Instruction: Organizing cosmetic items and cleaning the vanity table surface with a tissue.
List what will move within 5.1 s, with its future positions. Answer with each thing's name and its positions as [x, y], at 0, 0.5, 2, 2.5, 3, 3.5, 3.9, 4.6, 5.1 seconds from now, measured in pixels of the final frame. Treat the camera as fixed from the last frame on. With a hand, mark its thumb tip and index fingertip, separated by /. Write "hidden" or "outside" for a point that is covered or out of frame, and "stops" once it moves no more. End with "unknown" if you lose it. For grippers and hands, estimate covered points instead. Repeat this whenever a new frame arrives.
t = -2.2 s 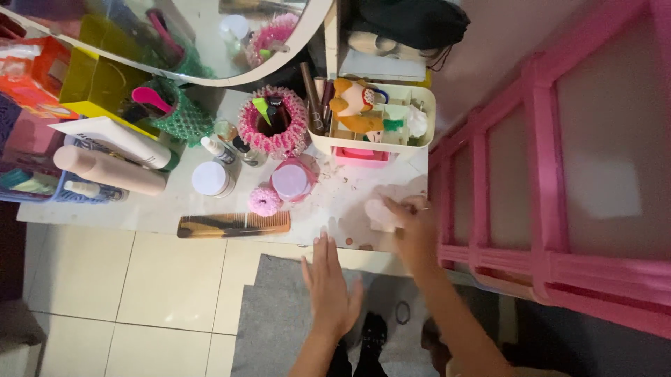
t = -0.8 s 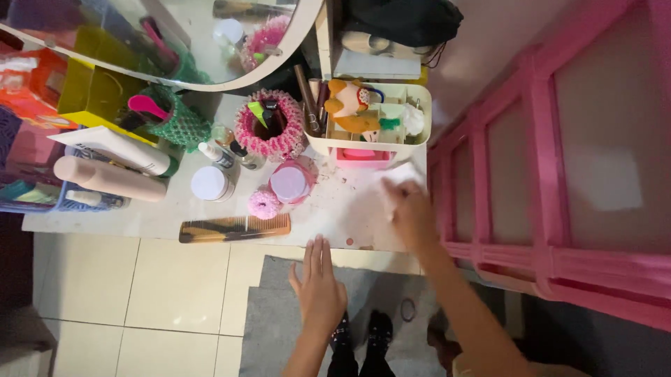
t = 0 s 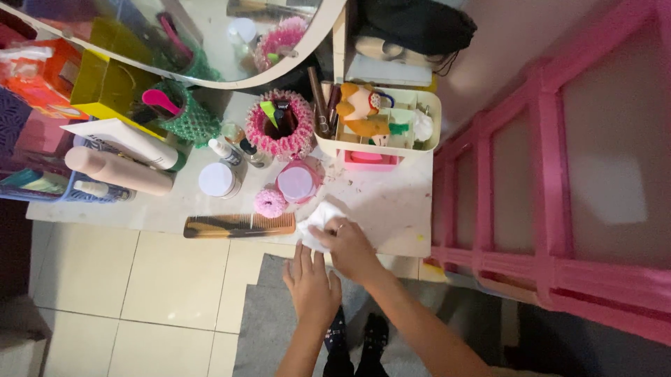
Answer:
white tissue: [321, 222] [339, 224] [367, 189] [330, 266] [387, 260] [322, 232] [327, 232] [337, 233] [293, 236]
brown and black comb: [240, 225] [240, 225] [238, 238] [333, 232] [382, 214] [377, 207] stops
left hand: [331, 276]/[318, 244] [321, 276]/[314, 245] [221, 254]/[229, 230] [326, 263]/[330, 215] [375, 236]/[388, 204] [318, 253]/[320, 240] [327, 235]/[333, 211] [284, 258]/[282, 238] [264, 210]/[232, 182]
right hand: [338, 234]/[323, 226] [351, 239]/[338, 232] [360, 216]/[358, 190] [305, 288]/[302, 271] [392, 291]/[385, 261] [337, 260]/[331, 237] [316, 278]/[314, 267] [335, 254]/[333, 239] [290, 215]/[309, 191]

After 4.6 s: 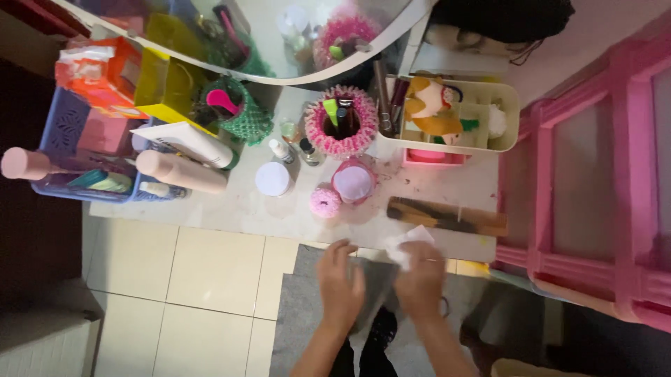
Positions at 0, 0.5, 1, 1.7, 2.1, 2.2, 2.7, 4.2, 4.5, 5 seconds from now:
white tissue: [409, 244] [368, 245] [348, 216] [362, 257] [375, 209] [426, 208] [456, 153] [481, 206] [396, 213] [313, 212]
small pink scrunchie: [325, 202] [323, 198] [305, 199] [354, 211] [381, 172] [454, 166] [469, 111] [479, 113] stops
left hand: [357, 266]/[356, 247] [336, 215]/[306, 185] [305, 209]/[299, 192] [351, 223]/[354, 210] [335, 194]/[318, 167] [342, 194]/[324, 164] [356, 193]/[338, 159] [368, 193]/[337, 152] [351, 199]/[328, 157] [269, 212]/[249, 194]
right hand: [406, 264]/[405, 250] [366, 224]/[386, 200] [345, 202]/[373, 171] [362, 225]/[360, 219] [396, 182]/[406, 173] [461, 179]/[473, 173] [480, 119]/[489, 116] [511, 211]/[521, 196] [396, 240]/[404, 223] [313, 238]/[303, 218]

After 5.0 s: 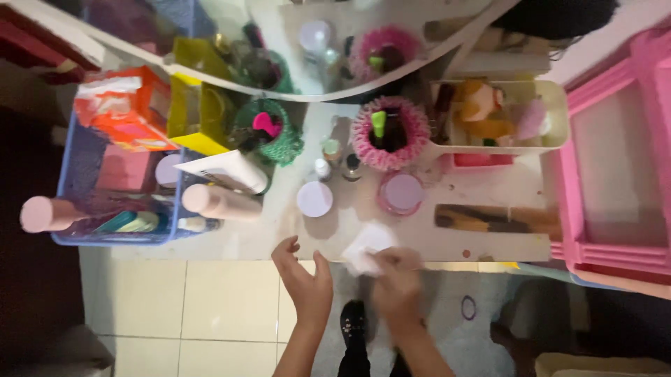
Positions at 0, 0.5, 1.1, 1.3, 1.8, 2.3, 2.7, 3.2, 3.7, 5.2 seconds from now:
white tissue: [368, 248] [359, 244] [342, 228] [330, 214] [299, 223] [314, 244] [336, 255] [276, 247] [284, 197] [378, 242]
white jar with pale lid: [315, 199] [295, 201] [283, 230] [268, 240] [246, 249] [264, 250] [313, 219] [327, 205] stops
left hand: [319, 254]/[296, 237] [322, 216]/[276, 193] [307, 231]/[268, 215] [292, 242]/[253, 226] [270, 252]/[235, 231] [279, 255]/[251, 230] [314, 232]/[303, 196] [310, 231]/[286, 193] [247, 238]/[218, 223] [315, 265]/[310, 235]
right hand: [372, 276]/[360, 257] [369, 266]/[352, 245] [345, 258]/[330, 232] [330, 245]/[316, 218] [300, 250]/[288, 237] [324, 263]/[305, 243] [330, 279]/[315, 256] [289, 270]/[288, 253] [279, 214]/[273, 186] [368, 264]/[364, 241]

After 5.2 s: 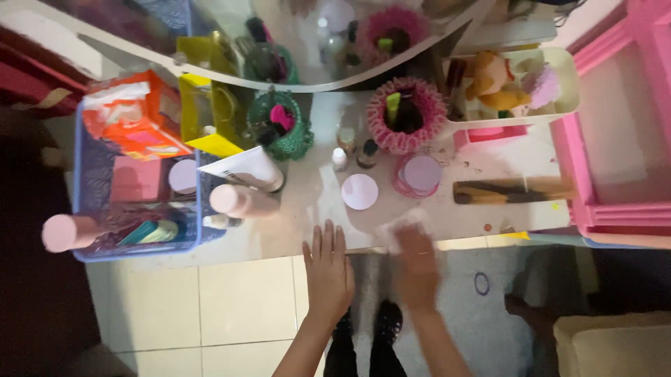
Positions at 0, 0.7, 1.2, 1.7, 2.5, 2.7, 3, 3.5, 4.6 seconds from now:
white tissue: [405, 229] [306, 239] [266, 253] [293, 252] [125, 261] [109, 285] [133, 280] [230, 276] [282, 242]
left hand: [343, 259]/[335, 229] [223, 268]/[196, 260] [194, 282]/[176, 272] [144, 294]/[122, 281] [116, 296]/[125, 283] [106, 306]/[123, 290] [120, 311]/[124, 296] [162, 313]/[139, 306] [262, 290]/[247, 259]
right hand: [396, 252]/[390, 230] [306, 259]/[295, 232] [273, 284]/[254, 259] [294, 272]/[279, 247] [133, 279]/[110, 265] [113, 304]/[88, 297] [140, 293]/[120, 286] [226, 296]/[208, 287] [278, 265]/[263, 249]

